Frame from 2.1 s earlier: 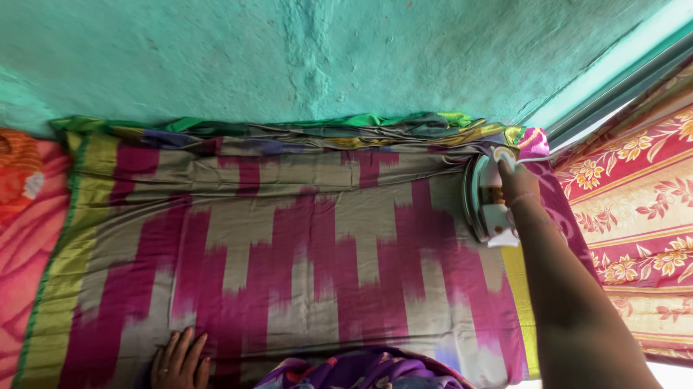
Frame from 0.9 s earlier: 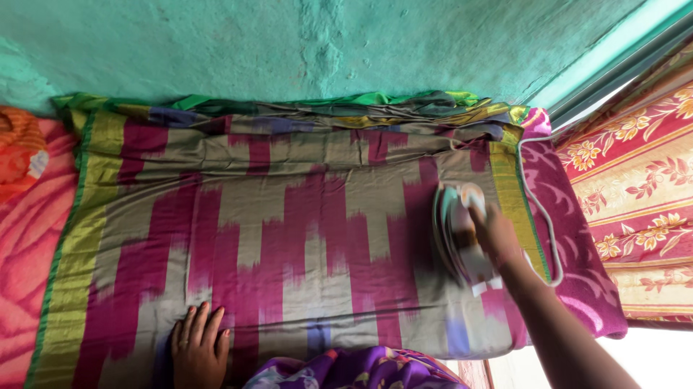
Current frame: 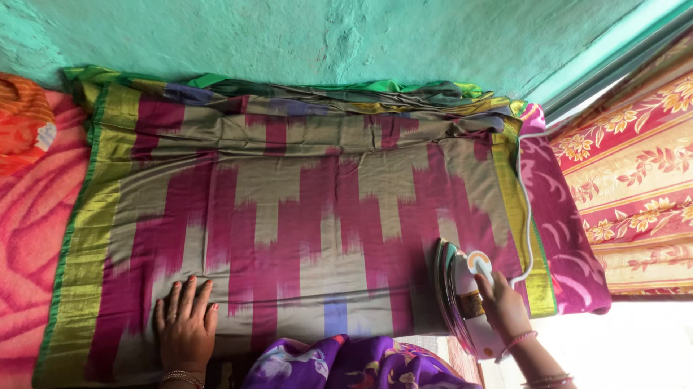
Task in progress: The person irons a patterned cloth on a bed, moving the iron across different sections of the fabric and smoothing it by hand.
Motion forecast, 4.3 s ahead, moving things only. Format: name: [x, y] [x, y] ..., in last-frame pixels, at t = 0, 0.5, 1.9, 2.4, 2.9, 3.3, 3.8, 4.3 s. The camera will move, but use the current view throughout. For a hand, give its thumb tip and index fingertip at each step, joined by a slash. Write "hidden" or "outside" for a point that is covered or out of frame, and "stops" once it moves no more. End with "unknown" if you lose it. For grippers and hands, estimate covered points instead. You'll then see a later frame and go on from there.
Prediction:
white and teal electric iron: [469, 299] [440, 184] [425, 167] [427, 220] [478, 256] [475, 167] [475, 227] [525, 256]
left hand: [216, 304]/[208, 281] [218, 300]/[208, 279] [211, 318]/[205, 293] [209, 317]/[200, 293] [207, 314]/[201, 289] [204, 309]/[199, 285] [215, 279]/[196, 271] [240, 316]/[230, 297]
right hand: [479, 275]/[486, 278] [446, 149]/[459, 147] [429, 129]/[444, 137] [436, 198]/[438, 192] [488, 230]/[497, 231] [484, 133]/[496, 142] [481, 200]/[492, 204] [539, 237]/[548, 234]

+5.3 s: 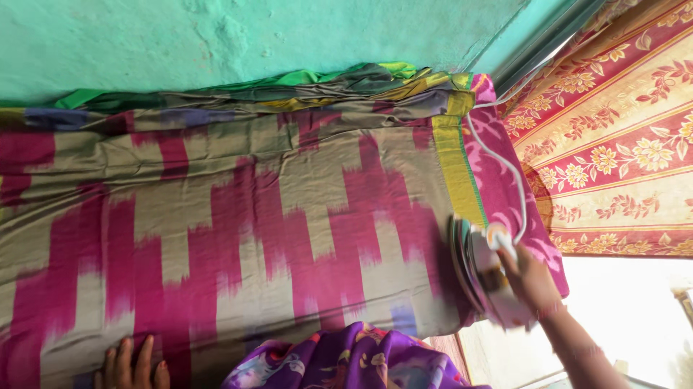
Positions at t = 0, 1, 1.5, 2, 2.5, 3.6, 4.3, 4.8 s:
white and teal electric iron: [488, 274] [450, 179] [443, 308] [408, 190] [403, 248] [356, 197] [331, 312] [299, 209]
left hand: [165, 356]/[149, 336] [161, 361]/[144, 338] [160, 378]/[141, 353] [161, 380]/[143, 355] [126, 388]/[104, 363] [151, 338]/[136, 308] [128, 316]/[109, 292] [201, 189]/[202, 161]
right hand: [501, 251]/[507, 252] [456, 140]/[468, 150] [454, 286]/[459, 286] [412, 153]/[428, 164] [405, 216]/[417, 224] [354, 158]/[371, 165] [322, 306]/[345, 280] [299, 213]/[304, 183]

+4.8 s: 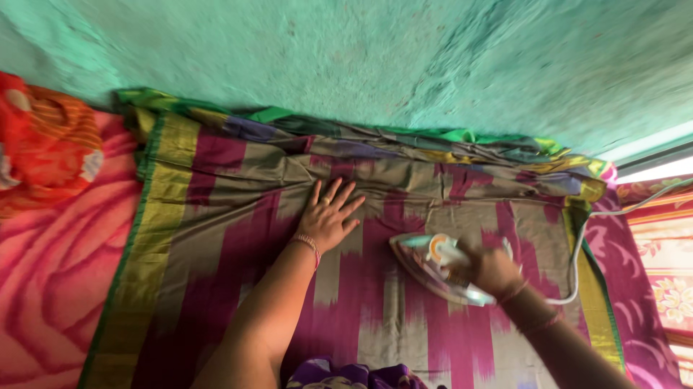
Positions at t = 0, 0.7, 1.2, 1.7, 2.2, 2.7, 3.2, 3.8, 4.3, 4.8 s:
white and teal electric iron: [446, 268] [459, 243] [496, 231] [481, 337] [493, 258] [486, 254] outside [404, 296] outside outside
left hand: [356, 222]/[363, 195] [356, 217]/[362, 191] [353, 213]/[360, 187] [352, 215]/[360, 188] [381, 291]/[388, 260] [230, 349]/[222, 317] [175, 370]/[155, 343] [166, 374]/[146, 348] stops
right hand: [448, 274]/[454, 242] [461, 233]/[465, 216] [495, 212]/[505, 207] [492, 337]/[503, 310] [503, 246]/[513, 225] [487, 227]/[498, 239] outside/[465, 380] [399, 289]/[407, 270] outside/[447, 384] outside/[294, 377]

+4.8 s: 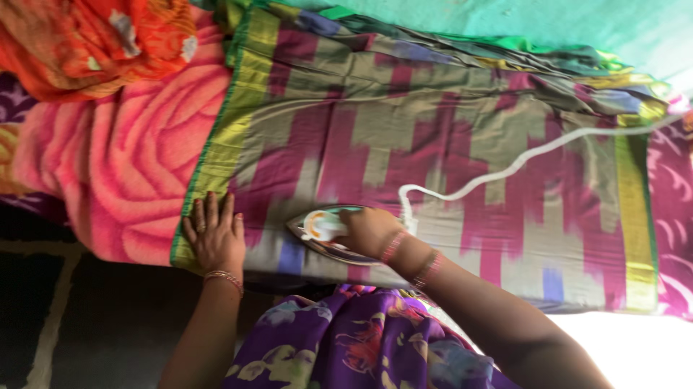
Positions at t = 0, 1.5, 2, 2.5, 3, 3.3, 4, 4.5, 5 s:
white and teal electric iron: [338, 233] [404, 236] [436, 131] [444, 162] [482, 222] [494, 146] [473, 250] [461, 205] [437, 174]
left hand: [241, 214]/[230, 194] [276, 220]/[262, 197] [268, 222]/[252, 196] [269, 220]/[250, 196] [269, 221]/[251, 196] [269, 220]/[251, 194] [264, 221]/[247, 196] [287, 222]/[272, 197] [298, 233]/[297, 203]
right hand: [334, 240]/[345, 224] [405, 245]/[411, 215] [427, 121]/[448, 99] [437, 158]/[446, 133] [483, 226]/[486, 204] [495, 132]/[504, 117] [473, 253]/[485, 234] [461, 195]/[476, 178] [434, 151]/[448, 166]

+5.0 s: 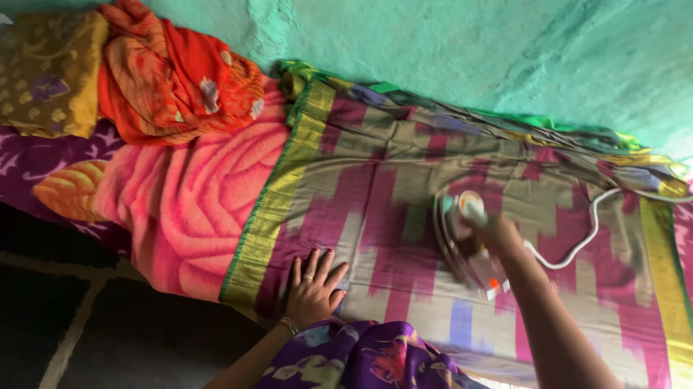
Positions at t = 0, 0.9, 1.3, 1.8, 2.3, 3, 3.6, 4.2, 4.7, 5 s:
white and teal electric iron: [468, 242] [469, 254] [432, 200] [418, 191] [416, 238] [458, 188] [404, 216] [362, 169] [366, 199] [386, 249]
magenta and grey patterned saree: [455, 232] [428, 203] [417, 212] [417, 224] stops
left hand: [343, 290]/[344, 261] [284, 135]/[262, 125] [277, 108]/[272, 103] [278, 105]/[272, 100] [377, 170]/[385, 170] [378, 157]/[392, 142] [379, 155]/[391, 139] [301, 150]/[303, 129] [300, 146]/[301, 124] [305, 152]/[305, 131]
right hand: [466, 222]/[478, 236] [472, 236]/[493, 240] [430, 189]/[443, 183] [415, 184]/[432, 173] [416, 244]/[434, 222] [461, 193]/[468, 176] [408, 232]/[410, 209] [364, 172]/[372, 148] [365, 196]/[372, 181] [388, 253]/[402, 235]

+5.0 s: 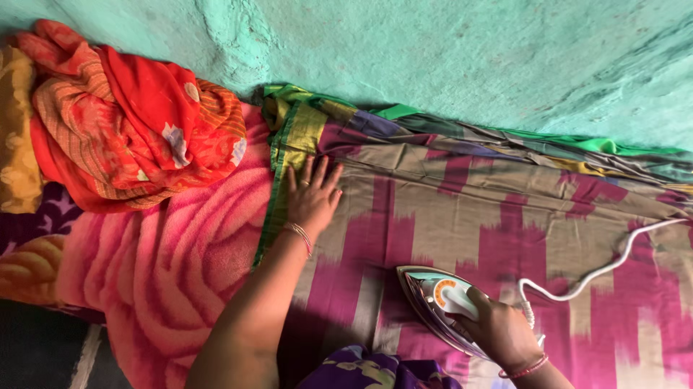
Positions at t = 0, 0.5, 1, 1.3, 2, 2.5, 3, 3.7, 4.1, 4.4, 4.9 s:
white and teal electric iron: [449, 311] [402, 228] [418, 261] [453, 339] [424, 240] [435, 349] [474, 282] outside [442, 367] [388, 274] [404, 367]
left hand: [342, 192]/[340, 165] [298, 243]/[292, 213] [294, 234]/[286, 205] [298, 229]/[292, 201] [318, 328]/[314, 297] [278, 330]/[272, 301] [266, 320]/[259, 291] [341, 345]/[338, 312] [283, 346]/[271, 316] [280, 345]/[271, 316] [253, 346]/[252, 316]
right hand: [453, 318]/[467, 292] [402, 221]/[416, 202] [415, 249]/[425, 227] [451, 338]/[466, 311] [417, 220]/[430, 206] [430, 345]/[446, 320] [473, 267]/[493, 259] outside/[484, 368] [434, 353]/[447, 335] [371, 255]/[391, 249] [395, 371]/[405, 348]

